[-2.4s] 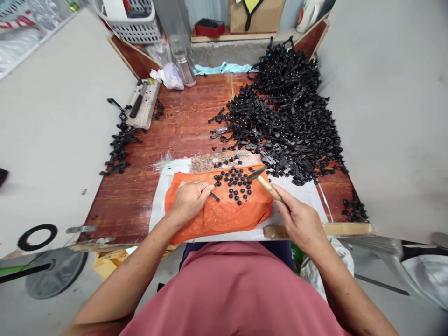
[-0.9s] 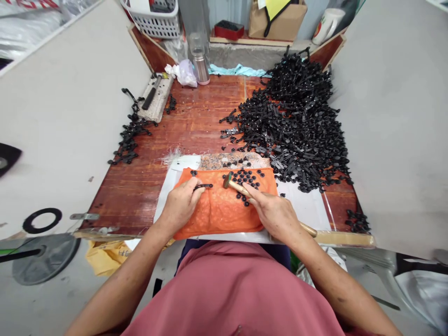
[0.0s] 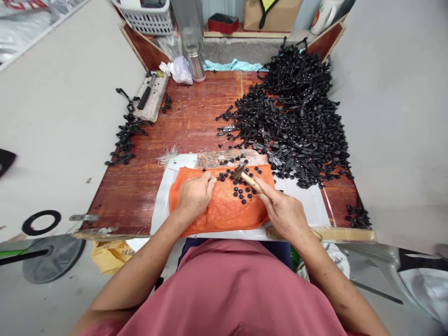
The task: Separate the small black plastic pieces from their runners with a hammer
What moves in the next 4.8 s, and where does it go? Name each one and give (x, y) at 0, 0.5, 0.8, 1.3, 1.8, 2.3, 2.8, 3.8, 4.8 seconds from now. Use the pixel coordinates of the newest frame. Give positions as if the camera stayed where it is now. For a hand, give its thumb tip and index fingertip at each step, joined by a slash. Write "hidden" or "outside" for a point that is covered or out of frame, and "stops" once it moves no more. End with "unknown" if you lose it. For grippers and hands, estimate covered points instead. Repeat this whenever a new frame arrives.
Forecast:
wooden-handled hammer: (266, 194) (263, 194) (264, 194) (264, 195) (264, 194) (265, 196) (259, 191) (253, 194) (270, 196)
black plastic runner: (214, 176) (214, 177) (214, 178) (215, 178) (214, 178) (214, 177) (214, 177) (203, 175) (211, 191)
left hand: (212, 180)/(210, 184) (213, 179)/(211, 184) (214, 179)/(212, 184) (214, 179)/(212, 185) (215, 181)/(211, 185) (214, 179)/(212, 185) (215, 180)/(211, 185) (194, 192)/(199, 200) (220, 176)/(217, 173)
right hand: (265, 196)/(257, 179) (260, 193)/(253, 176) (261, 194)/(254, 177) (260, 194)/(253, 177) (259, 194)/(252, 177) (260, 195)/(253, 177) (256, 194)/(247, 173) (249, 195)/(238, 177) (273, 202)/(265, 185)

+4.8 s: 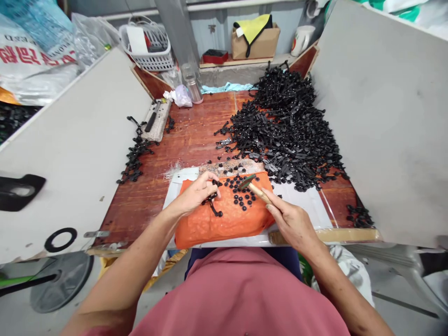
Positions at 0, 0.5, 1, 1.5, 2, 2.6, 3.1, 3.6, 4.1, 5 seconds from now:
wooden-handled hammer: (267, 201) (268, 204) (273, 206) (272, 206) (273, 207) (270, 203) (270, 202) (270, 202) (257, 189) (306, 200)
black plastic runner: (212, 200) (215, 199) (217, 197) (220, 192) (221, 192) (219, 192) (220, 191) (221, 191) (221, 189) (122, 147)
left hand: (219, 184)/(217, 182) (214, 194)/(211, 191) (216, 182)/(215, 191) (219, 178)/(219, 186) (220, 179)/(219, 183) (218, 177)/(218, 183) (218, 176)/(219, 181) (218, 177)/(217, 179) (217, 176)/(216, 177) (112, 127)/(110, 127)
right hand: (271, 206)/(262, 190) (269, 208)/(261, 193) (276, 211)/(268, 195) (274, 210)/(268, 198) (274, 210)/(268, 197) (272, 208)/(265, 195) (271, 207)/(265, 194) (269, 203)/(261, 189) (253, 192)/(244, 176) (303, 207)/(301, 197)

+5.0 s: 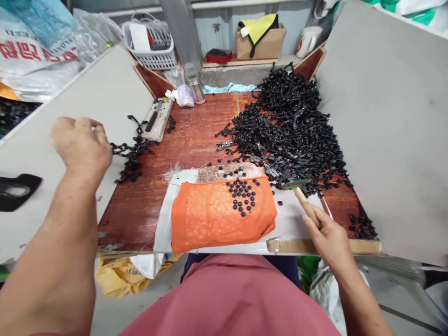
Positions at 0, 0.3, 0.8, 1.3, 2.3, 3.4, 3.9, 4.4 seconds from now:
wooden-handled hammer: (307, 208) (305, 213) (306, 207) (315, 186) (327, 190) (331, 204) (338, 210) (327, 195)
black plastic runner: hidden hidden hidden hidden hidden (309, 179) (291, 155) (306, 168)
left hand: (109, 127)/(107, 127) (197, 159)/(200, 157) (211, 164)/(212, 167) (209, 174)/(211, 173) (257, 224)/(258, 226) (304, 175)/(310, 171) (297, 153)/(300, 151) (318, 163)/(308, 158)
right hand: (303, 215)/(302, 204) (301, 219)/(299, 214) (303, 213)/(299, 210) (306, 196)/(303, 196) (319, 198)/(321, 205) (324, 188)/(323, 188) (328, 196)/(320, 193) (314, 182)/(315, 174)

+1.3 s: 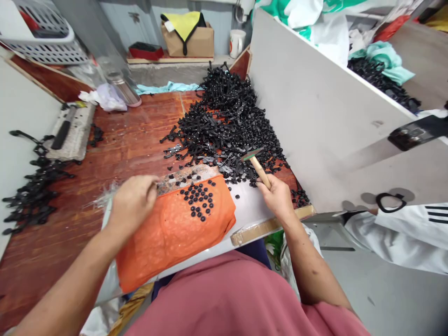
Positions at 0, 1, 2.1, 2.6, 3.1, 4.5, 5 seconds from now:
wooden-handled hammer: (262, 174) (271, 175) (272, 187) (278, 191) (268, 180) (280, 162) (270, 184)
black plastic runner: hidden hidden (256, 169) (237, 150) (248, 161) (127, 223) (143, 214)
left hand: (155, 187)/(160, 184) (214, 225)/(217, 226) (251, 166)/(255, 162) (241, 148)/(244, 145) (253, 154)/(247, 151) (147, 228)/(153, 227) (157, 211)/(160, 220)
right hand: (257, 185)/(255, 185) (267, 184)/(269, 189) (264, 175)/(265, 175) (268, 181)/(264, 179) (256, 171)/(258, 163) (274, 173)/(276, 166) (261, 195)/(262, 187)

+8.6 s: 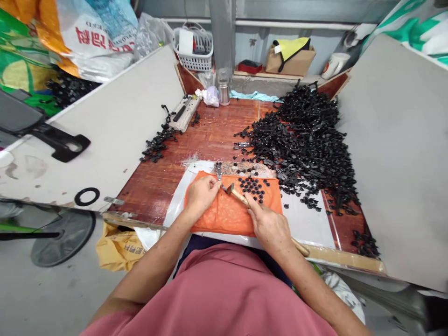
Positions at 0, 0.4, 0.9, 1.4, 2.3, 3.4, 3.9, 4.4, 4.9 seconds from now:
wooden-handled hammer: (255, 208) (270, 202) (274, 198) (262, 187) (285, 207) (288, 204) (274, 183) (274, 185) (272, 178)
black plastic runner: (219, 175) (228, 194) (230, 191) (242, 198) (232, 173) stops
left hand: (220, 182)/(214, 190) (227, 198)/(232, 180) (235, 182)/(241, 181) (243, 195)/(254, 186) (232, 163)/(234, 166) stops
right hand: (253, 212)/(247, 194) (273, 211)/(269, 192) (276, 206)/(271, 188) (252, 191)/(250, 189) (283, 212)/(279, 207) (287, 207)/(283, 201) (268, 180)/(264, 169) (271, 184)/(266, 174) (267, 178)/(264, 164)

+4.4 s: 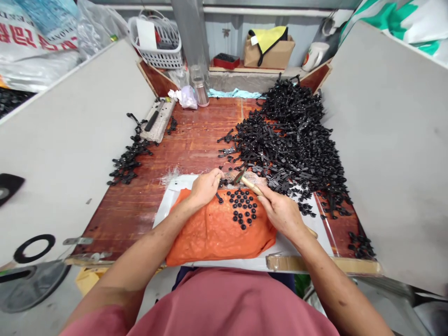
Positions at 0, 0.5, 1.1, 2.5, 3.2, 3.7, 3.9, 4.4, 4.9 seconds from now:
wooden-handled hammer: (265, 197) (261, 192) (255, 185) (285, 202) (278, 206) (278, 206) (278, 206) (278, 206) (283, 206)
left hand: (218, 177)/(223, 178) (218, 178)/(222, 177) (217, 175)/(221, 175) (215, 178)/(217, 179) (241, 178)/(238, 181) (241, 179)/(238, 183) stops
right hand: (262, 197)/(256, 185) (256, 192)/(251, 176) (252, 188)/(247, 175) (279, 207)/(274, 202) (273, 212)/(270, 206) (274, 211)/(270, 206) (274, 212)/(270, 207) (274, 211)/(270, 205) (281, 208)/(273, 200)

